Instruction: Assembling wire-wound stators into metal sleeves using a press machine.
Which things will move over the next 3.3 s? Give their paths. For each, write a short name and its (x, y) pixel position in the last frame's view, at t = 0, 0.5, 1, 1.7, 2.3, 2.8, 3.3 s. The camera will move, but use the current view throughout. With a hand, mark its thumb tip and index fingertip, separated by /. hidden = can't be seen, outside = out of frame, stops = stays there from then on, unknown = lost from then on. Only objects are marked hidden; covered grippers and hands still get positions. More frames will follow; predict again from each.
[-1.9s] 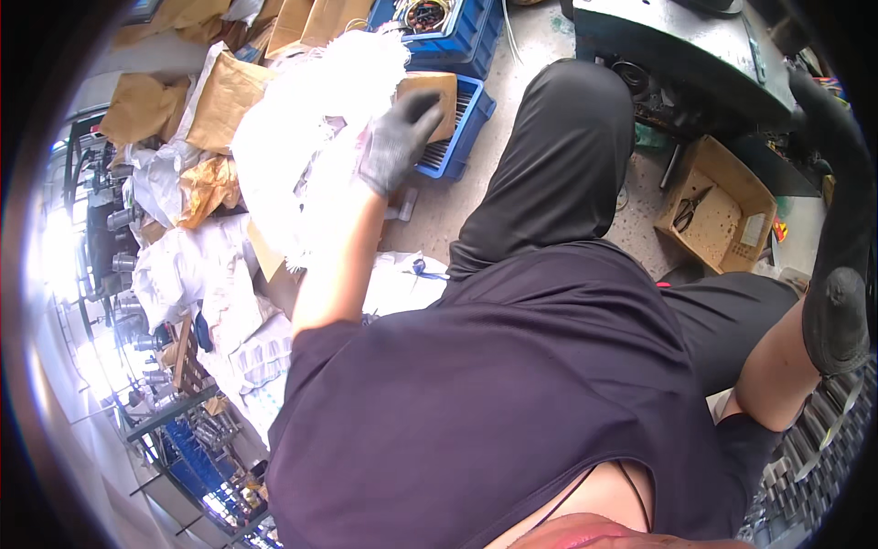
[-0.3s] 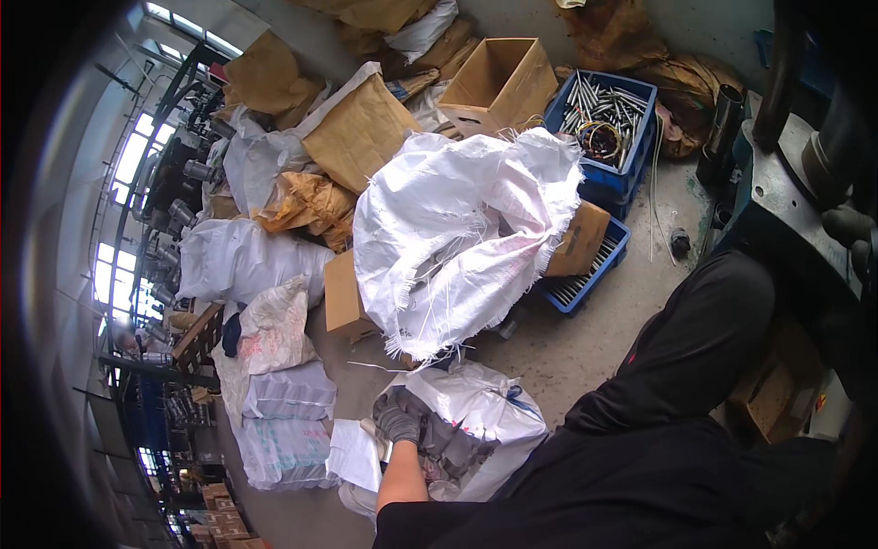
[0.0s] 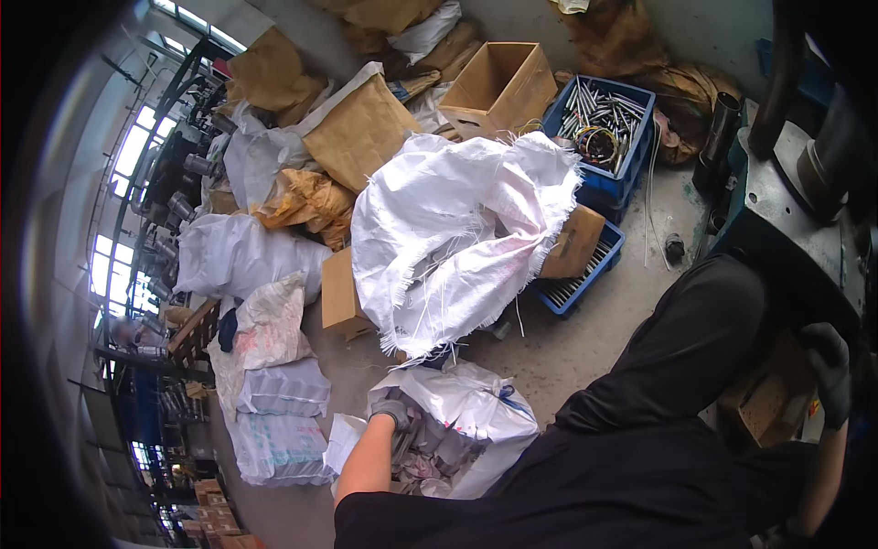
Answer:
shiny steel sleeve: hidden (478, 365) (639, 288) (634, 295) (634, 295) (634, 295) hidden
crumpled pink and white paper: hidden (447, 328) (625, 284) (617, 320) (619, 339) (618, 318) (491, 240)
left hand: (409, 424)/(400, 411) (442, 372)/(438, 348) (619, 310)/(623, 293) (604, 319)/(610, 311) (629, 324)/(623, 323) (618, 299)/(616, 283) (486, 248)/(490, 233)
right hand: (812, 358)/(812, 337) (812, 365)/(813, 344) (809, 360)/(812, 346) (789, 355)/(791, 341) (789, 368)/(792, 354) (777, 280)/(772, 263) (534, 246)/(528, 240)

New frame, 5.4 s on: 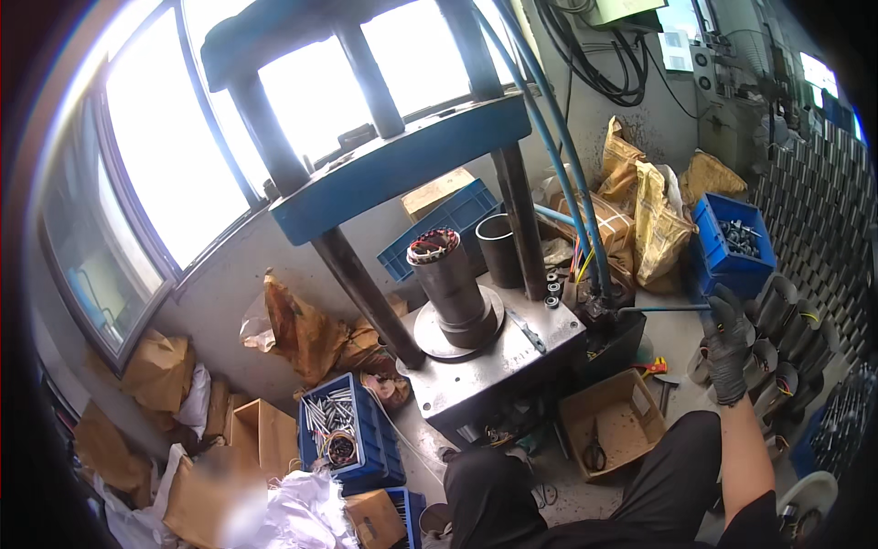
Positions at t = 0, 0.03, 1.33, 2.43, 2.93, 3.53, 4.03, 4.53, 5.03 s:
shiny steel sleeve: hidden hidden (458, 217) (442, 214) (431, 223) stops
press control lever with ball knob: (668, 307) (670, 307) (655, 282) (670, 287) (658, 304) (664, 326) (667, 330) stops
left hand: (443, 534)/(435, 523) (440, 534)/(433, 524) (406, 208)/(397, 200) (419, 201)/(404, 204) (463, 315)/(431, 304) (483, 286)/(442, 267) (480, 286)/(443, 267) (478, 290)/(442, 269) (475, 294)/(439, 270)
right hand: (710, 320)/(715, 301) (708, 318)/(714, 299) (660, 231)/(679, 204) (694, 238)/(694, 238) (686, 307)/(675, 294) (708, 367)/(700, 355) (712, 379)/(712, 369) (707, 377)/(713, 371) (707, 372)/(713, 370)

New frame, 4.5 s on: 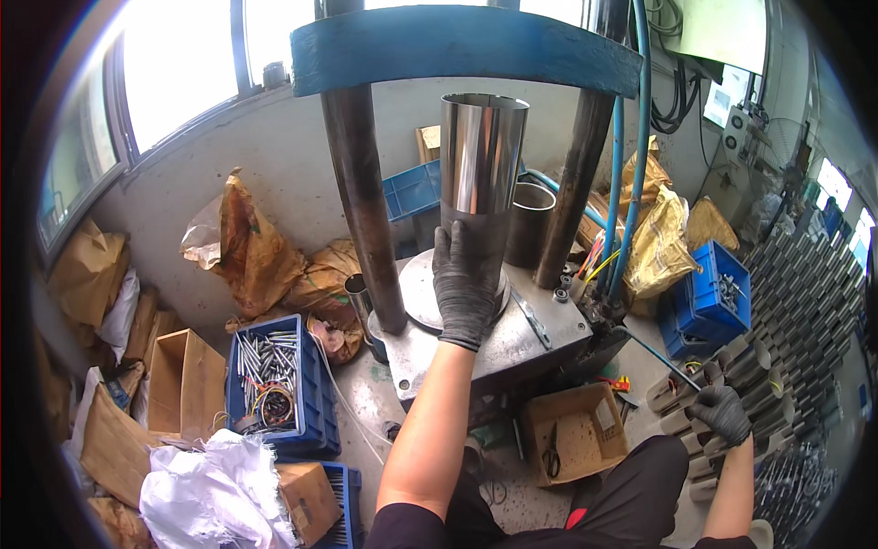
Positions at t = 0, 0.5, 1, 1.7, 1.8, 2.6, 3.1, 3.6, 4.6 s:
press control lever with ball knob: (663, 358) (665, 359) (665, 359) (665, 344) (662, 338) (682, 317) (674, 318) (666, 361) (666, 359)
left hand: (491, 261)/(453, 224) (484, 265)/(450, 223) (491, 260)/(453, 222) (485, 267)/(447, 226) (486, 268)/(445, 228) (513, 244)/(507, 217) (467, 279)/(437, 264) (470, 295)/(438, 265) (469, 293)/(440, 263)
right hand: (695, 411)/(699, 406) (697, 406)/(701, 405) (699, 403)/(703, 403) (706, 384)/(698, 371) (706, 367)/(699, 354) (734, 277)/(733, 276) (716, 299)/(714, 276) (692, 420)/(692, 416) (698, 404)/(701, 401)

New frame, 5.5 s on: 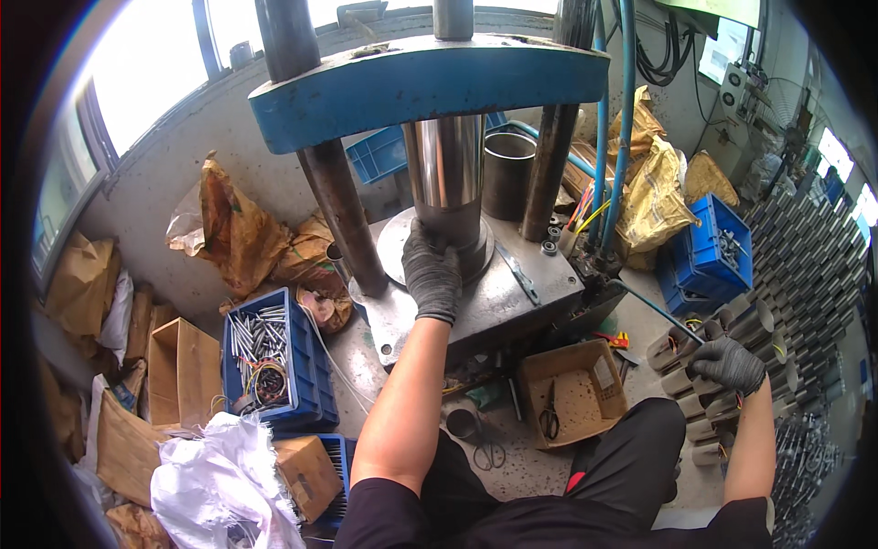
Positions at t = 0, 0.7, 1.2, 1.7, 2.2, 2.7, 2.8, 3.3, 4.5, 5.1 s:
press control lever with ball knob: (664, 314) (665, 310) (662, 308) (661, 302) (662, 304) (665, 307) (661, 307) (673, 288) (677, 245) (686, 243)
left hand: (449, 251)/(417, 221) (448, 250)/(418, 221) (445, 249)/(416, 219) (448, 249)/(418, 219) (445, 249)/(416, 219) (449, 247)/(419, 217) (445, 248)/(416, 219) (446, 251)/(416, 226) (501, 314)/(492, 287) (556, 345)/(558, 334)
right hand: (702, 366)/(699, 361) (709, 358)/(696, 350) (708, 358)/(695, 355) (709, 347)/(698, 340) (709, 349)/(697, 341) (709, 354)/(695, 346) (710, 357)/(695, 350) (720, 274)/(717, 266) (710, 178)/(711, 176) (714, 182)/(714, 181)

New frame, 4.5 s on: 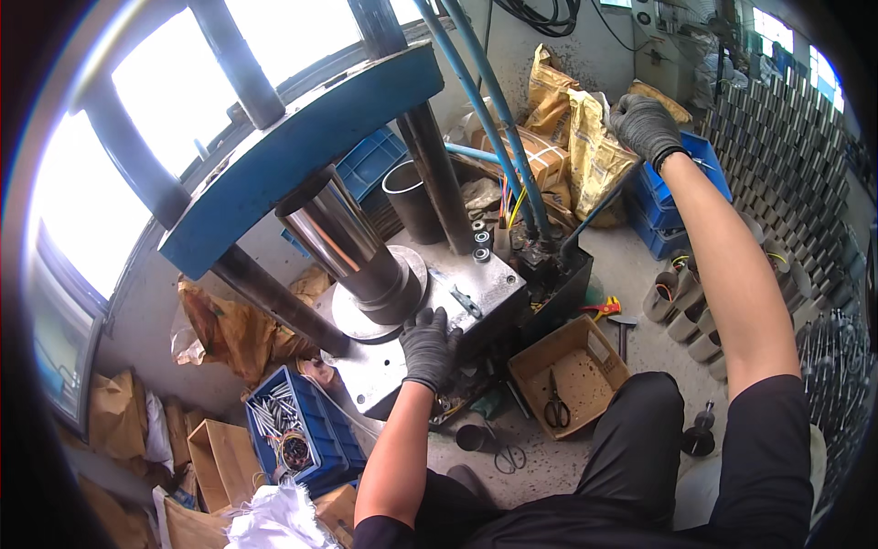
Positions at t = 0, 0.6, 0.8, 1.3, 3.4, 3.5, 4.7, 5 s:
shiny steel sleeve: (329, 229) (329, 229) (329, 229) (329, 229) (466, 332) (480, 328) (762, 382) (738, 361)
dark steel cylindrical press fixture: (375, 279) (375, 279) (375, 279) (375, 279) (405, 288) (418, 285) (445, 300) (414, 310)
press control lever with ball knob: (604, 202) (612, 197) (602, 201) (614, 206) (647, 256) stops
teal utility knife: (464, 301) (464, 301) (450, 311) (417, 334) hidden hidden hidden hidden
left hand: (456, 333)/(440, 311) (514, 347)/(512, 336) (490, 320)/(481, 301) (415, 361)/(410, 356) (422, 262)/(417, 251) (424, 264)/(419, 255) (402, 246)/(393, 254) (390, 248)/(381, 255)
right hand: (615, 114)/(619, 110) (621, 116)/(625, 114) (619, 119)/(624, 118) (628, 130)/(635, 132) (495, 352)/(488, 359) (500, 346)/(491, 353) (747, 369)/(748, 368) (755, 344)/(755, 341)

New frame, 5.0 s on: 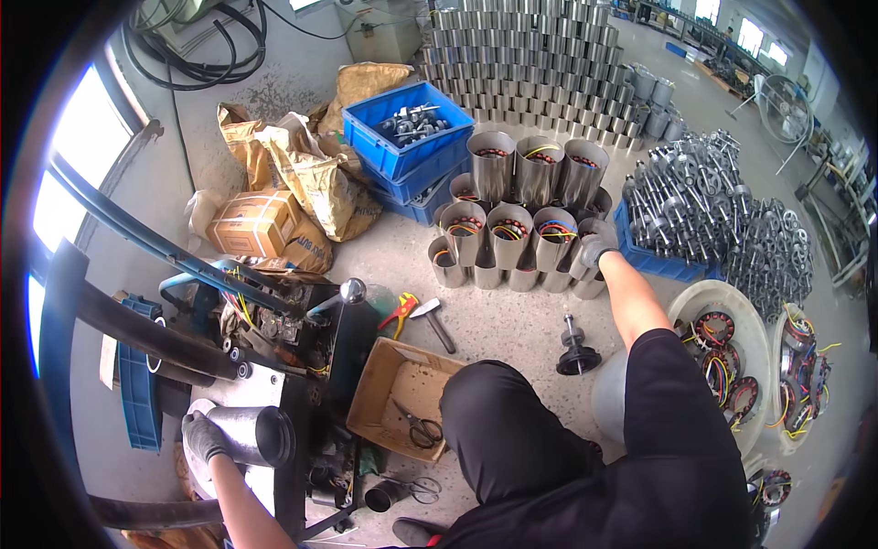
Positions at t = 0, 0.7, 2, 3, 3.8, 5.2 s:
shiny steel sleeve: (591, 250) (587, 227) stops
dark steel cylindrical press fixture: (250, 435) (258, 424) (173, 441) (166, 450) (172, 444) (172, 444)
left hand: (198, 400)/(200, 407) (228, 436)/(213, 435) (205, 427)/(200, 405) (219, 438)/(220, 428) (328, 427)/(329, 425) (356, 457)/(352, 449)
right hand: (595, 232)/(593, 228) (530, 271)/(527, 258) (184, 447)/(177, 430) (253, 453)/(230, 443) (705, 364)/(699, 345) (731, 302)/(730, 263)

